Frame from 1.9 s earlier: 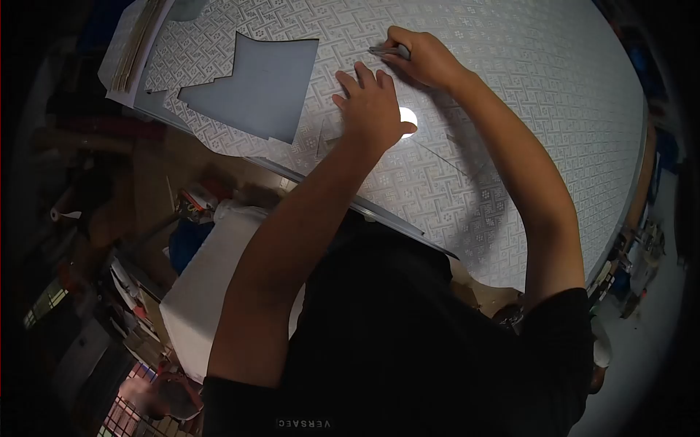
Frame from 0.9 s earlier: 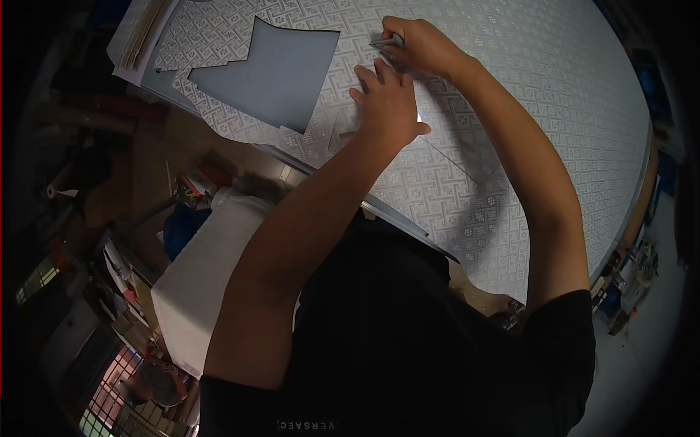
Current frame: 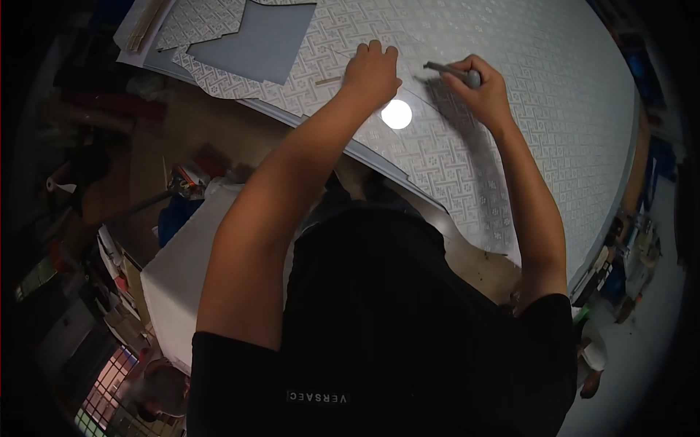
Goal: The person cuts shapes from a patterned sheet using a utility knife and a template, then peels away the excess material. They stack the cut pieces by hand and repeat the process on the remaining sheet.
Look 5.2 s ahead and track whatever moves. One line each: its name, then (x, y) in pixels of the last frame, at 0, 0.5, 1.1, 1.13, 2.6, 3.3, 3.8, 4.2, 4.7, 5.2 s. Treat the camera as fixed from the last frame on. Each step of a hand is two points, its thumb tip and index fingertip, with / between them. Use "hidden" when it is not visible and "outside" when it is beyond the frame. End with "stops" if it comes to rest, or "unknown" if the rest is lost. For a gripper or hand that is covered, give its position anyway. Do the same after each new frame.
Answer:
grey utility knife: (454, 72) (428, 171) (423, 168) (423, 167) (372, 109) (329, 96) (311, 94) (316, 104) (301, 109) (310, 76)
left hand: (397, 85)/(387, 57) (402, 123)/(395, 61) (405, 120)/(398, 54) (405, 120)/(398, 54) (371, 93)/(380, 52) (321, 80)/(369, 50) (335, 77)/(377, 53) (330, 78)/(367, 53) (331, 85)/(368, 60) (330, 87)/(365, 71)
right hand: (449, 71)/(456, 66) (429, 178)/(434, 172) (424, 173)/(429, 170) (423, 173)/(429, 169) (382, 118)/(383, 114) (336, 101)/(338, 96) (311, 100)/(308, 92) (315, 110)/(319, 98) (300, 115)/(306, 110) (309, 76)/(317, 73)

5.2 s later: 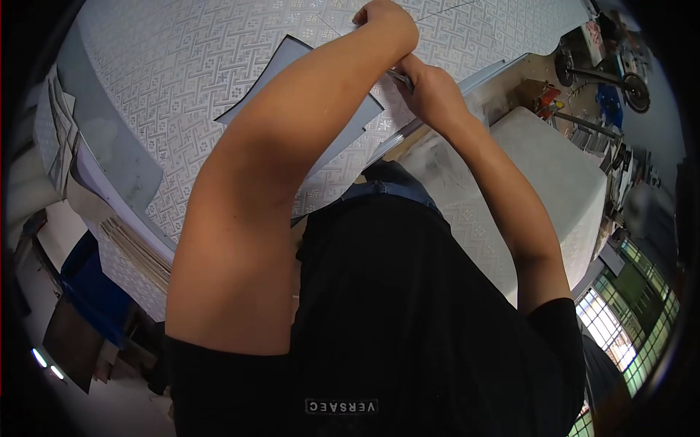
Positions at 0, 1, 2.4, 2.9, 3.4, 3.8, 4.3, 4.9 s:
grey utility knife: (401, 78) (332, 13) outside (435, 49) (506, 20) (526, 12) (527, 5) outside
clear plastic template: (410, 33) (410, 33) (410, 33) (398, 24) (472, 11) (497, 0) outside outside
cut piece of patterned sheet: hidden hidden hidden (391, 25) (421, 37) (451, 10) (436, 21) (437, 18)
left hand: (401, 70)/(397, 33) (376, 38)/(373, 12) (355, 16)/(356, 1) (349, 1)/outside outside outside outside outside
right hand: (398, 79)/(402, 70) (333, 17)/(333, 8) (345, 4)/outside (426, 52)/(430, 37) (500, 24)/(503, 10) (523, 16)/(524, 3) (524, 9)/outside outside

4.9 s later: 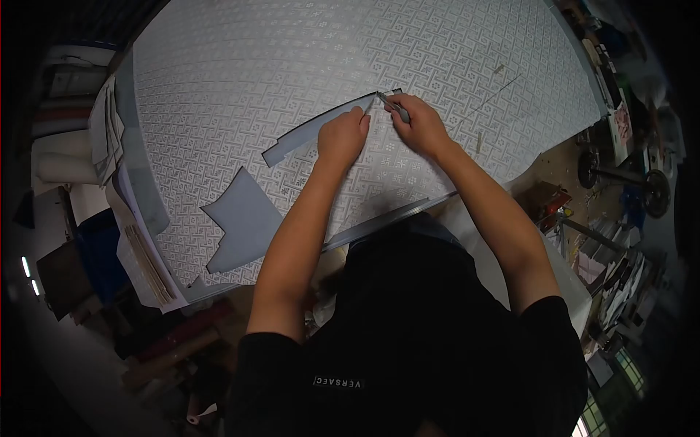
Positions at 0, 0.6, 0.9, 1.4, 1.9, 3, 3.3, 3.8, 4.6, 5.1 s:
grey utility knife: (394, 107) (467, 105) (511, 119) (492, 87) (543, 117) stops
clear plastic template: (476, 109) (476, 109) (481, 112) (490, 119) (484, 125) stops
cut piece of patterned sheet: (355, 158) (261, 151) (252, 167) stops
left hand: (368, 118)/(357, 122) (222, 149)/(204, 154) (423, 127)/(408, 102) (545, 171)/(546, 150) (463, 171)/(443, 154) stops
right hand: (393, 112)/(390, 99) (460, 119)/(461, 102) (509, 133)/(508, 113) (498, 94)/(490, 81) (532, 137)/(535, 109) (530, 143)/(537, 130) stops

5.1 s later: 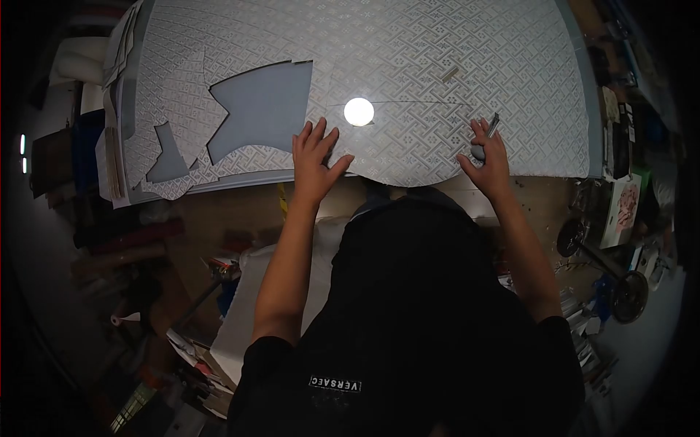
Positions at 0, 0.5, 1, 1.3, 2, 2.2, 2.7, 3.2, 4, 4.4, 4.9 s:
grey utility knife: (486, 135) (487, 136) (486, 138) (511, 155) (480, 168) (477, 168) (475, 166) (473, 165) (501, 166) (500, 162) (498, 160)
left hand: (350, 159)/(337, 131) (351, 159)/(337, 131) (351, 159)/(337, 130) (350, 159)/(337, 132) (453, 141)/(455, 90) (451, 142)/(454, 90) (453, 144)/(456, 86) (453, 144)/(456, 86) (452, 143)/(454, 87) (462, 137)/(452, 85) (462, 137)/(452, 80)
right hand: (461, 156)/(474, 144) (461, 156)/(475, 145) (460, 157)/(473, 142) (491, 152)/(498, 146) (474, 173)/(482, 167) (470, 173)/(479, 166) (470, 169)/(479, 166) (468, 168)/(478, 167) (496, 165)/(505, 163) (495, 165)/(505, 160) (493, 162)/(503, 156)

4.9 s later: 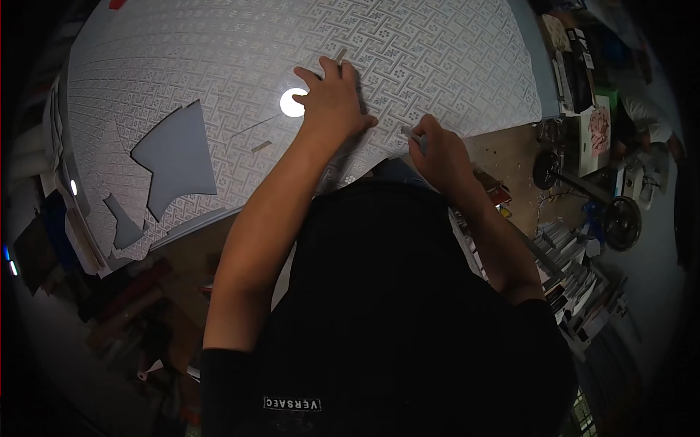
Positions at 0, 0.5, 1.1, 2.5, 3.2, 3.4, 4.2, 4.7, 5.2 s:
grey utility knife: (416, 138) (412, 131) (357, 34) (299, 45) (291, 54) (263, 67) (217, 73) (205, 92) (219, 186)
left hand: (369, 122)/(341, 64) (370, 122)/(342, 62) (368, 116)/(342, 60) (356, 119)/(338, 61) (313, 100)/(246, 94) (313, 102)/(246, 95) stops
right hand: (411, 142)/(420, 132) (407, 137)/(417, 128) (352, 40)/(360, 29) (308, 51)/(299, 43) (294, 62)/(287, 55) (263, 76)/(259, 66) (218, 77)/(214, 71) (219, 108)/(212, 109) (226, 184)/(216, 185)

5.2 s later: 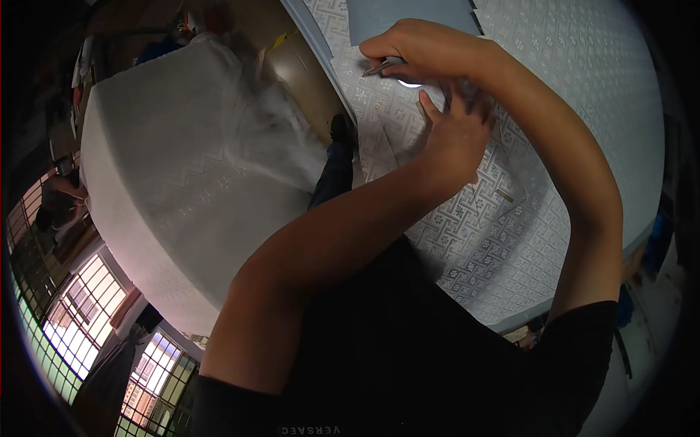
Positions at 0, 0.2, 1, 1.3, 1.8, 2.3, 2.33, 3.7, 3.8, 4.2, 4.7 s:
grey utility knife: (383, 67) (377, 69) (389, 101) (384, 100) (385, 94) (538, 209) (518, 226) (439, 259) (437, 254) (438, 256) (442, 259)
left hand: (469, 175)/(488, 104) (469, 174)/(488, 104) (467, 177)/(476, 112) (468, 173)/(478, 110) (469, 181)/(472, 124) (444, 198)/(464, 163) (441, 200)/(462, 164) (427, 207)/(469, 153) stops
right hand: (385, 75)/(385, 63) (380, 79)/(377, 67) (395, 103)/(394, 97) (395, 100)/(394, 93) (385, 104)/(384, 91) (534, 211)/(544, 204) (514, 226)/(524, 220) (435, 260)/(445, 261) (433, 256)/(441, 258) (433, 251)/(438, 253) (433, 258)/(441, 254)

